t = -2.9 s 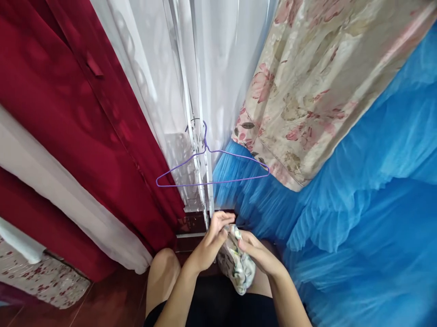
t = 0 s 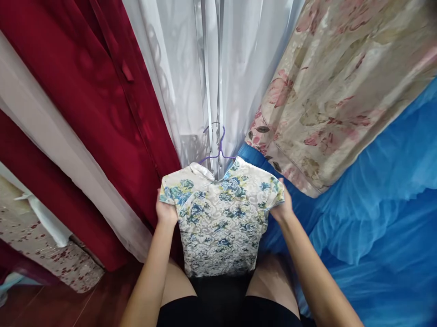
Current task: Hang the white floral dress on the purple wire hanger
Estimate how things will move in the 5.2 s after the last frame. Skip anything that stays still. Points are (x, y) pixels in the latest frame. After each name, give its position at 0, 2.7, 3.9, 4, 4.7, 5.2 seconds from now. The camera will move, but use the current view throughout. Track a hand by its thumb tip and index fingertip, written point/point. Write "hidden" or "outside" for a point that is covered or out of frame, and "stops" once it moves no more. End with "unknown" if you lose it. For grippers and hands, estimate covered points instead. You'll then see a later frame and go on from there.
white floral dress: (222, 218) (211, 241) (212, 240) (211, 241) (217, 213) (236, 258)
purple wire hanger: (221, 165) (214, 181) (206, 202) stops
left hand: (161, 187)/(176, 179) (184, 262)/(192, 247) (202, 219)/(203, 207) (203, 194)/(205, 181) (154, 183)/(159, 186) (228, 210)/(228, 211)
right hand: (281, 175)/(265, 175) (228, 247)/(233, 259) (214, 187)/(215, 192) (212, 188)/(215, 194) (209, 215)/(215, 220) (229, 235)/(232, 228)

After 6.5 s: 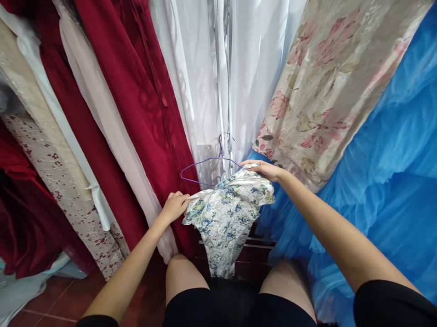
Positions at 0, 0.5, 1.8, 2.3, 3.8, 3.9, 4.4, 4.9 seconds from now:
white floral dress: (227, 216) (229, 211) (231, 217) (237, 216) (230, 212) (230, 212) (228, 214) (236, 206)
purple wire hanger: (220, 171) (220, 171) (239, 166) (230, 171) (232, 167) stops
left hand: (192, 201)/(190, 205) (194, 164)/(192, 159) unknown
right hand: (246, 171)/(242, 166) (250, 171)/(247, 170) (285, 175)/(283, 184) (279, 176)/(278, 180) (238, 167)/(239, 174) (237, 166)/(238, 173) (234, 179)/(237, 186) (229, 200)/(234, 208)

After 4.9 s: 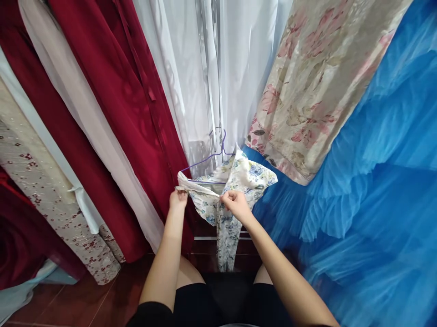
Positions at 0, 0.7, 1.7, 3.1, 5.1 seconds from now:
white floral dress: (229, 202) (250, 238) (212, 212) (227, 216) hidden
left hand: (180, 185)/(180, 185) (247, 206)/(249, 207) (181, 171)/(184, 170) (179, 176)/(179, 174) unknown
right hand: (222, 196)/(226, 203) (256, 210)/(237, 212) (232, 186)/(239, 194) unknown

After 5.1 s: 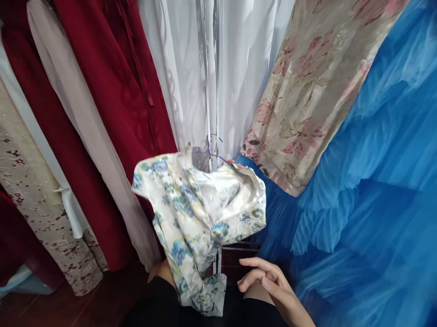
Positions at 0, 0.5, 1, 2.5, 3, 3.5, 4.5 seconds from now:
white floral dress: hidden (208, 224) (210, 225) (206, 217) (210, 209) (227, 217) (242, 248)
purple wire hanger: hidden hidden (212, 173) (203, 169) stops
right hand: (263, 278)/(242, 263) (228, 235)/(228, 243) (223, 233)/(226, 243) (213, 180)/(217, 186) (208, 208)/(214, 214) (225, 228)/(229, 236) (266, 218)/(264, 215)

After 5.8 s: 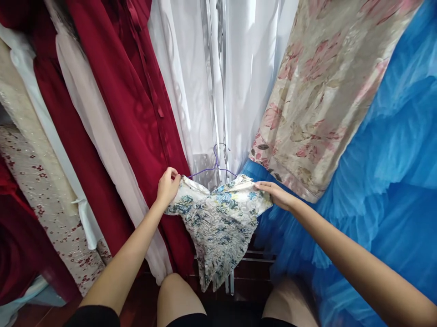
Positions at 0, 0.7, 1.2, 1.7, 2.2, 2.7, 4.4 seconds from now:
white floral dress: (222, 225) (189, 278) (230, 233) (234, 232) (229, 228) (233, 228) (245, 224)
purple wire hanger: (217, 176) (176, 211) (240, 177) (227, 181) stops
left hand: (181, 175)/(180, 175) (192, 173)/(196, 197) (188, 204)/(203, 204) (214, 239)/(209, 231) (224, 254)/(219, 243) (239, 258)/(241, 261) (209, 208)/(210, 210)
right hand: (255, 185)/(253, 187) (235, 211)/(228, 197) (286, 192)/(282, 198) (276, 186)/(273, 188) (232, 245)/(235, 259) (235, 251)/(234, 262) (257, 222)/(255, 228)

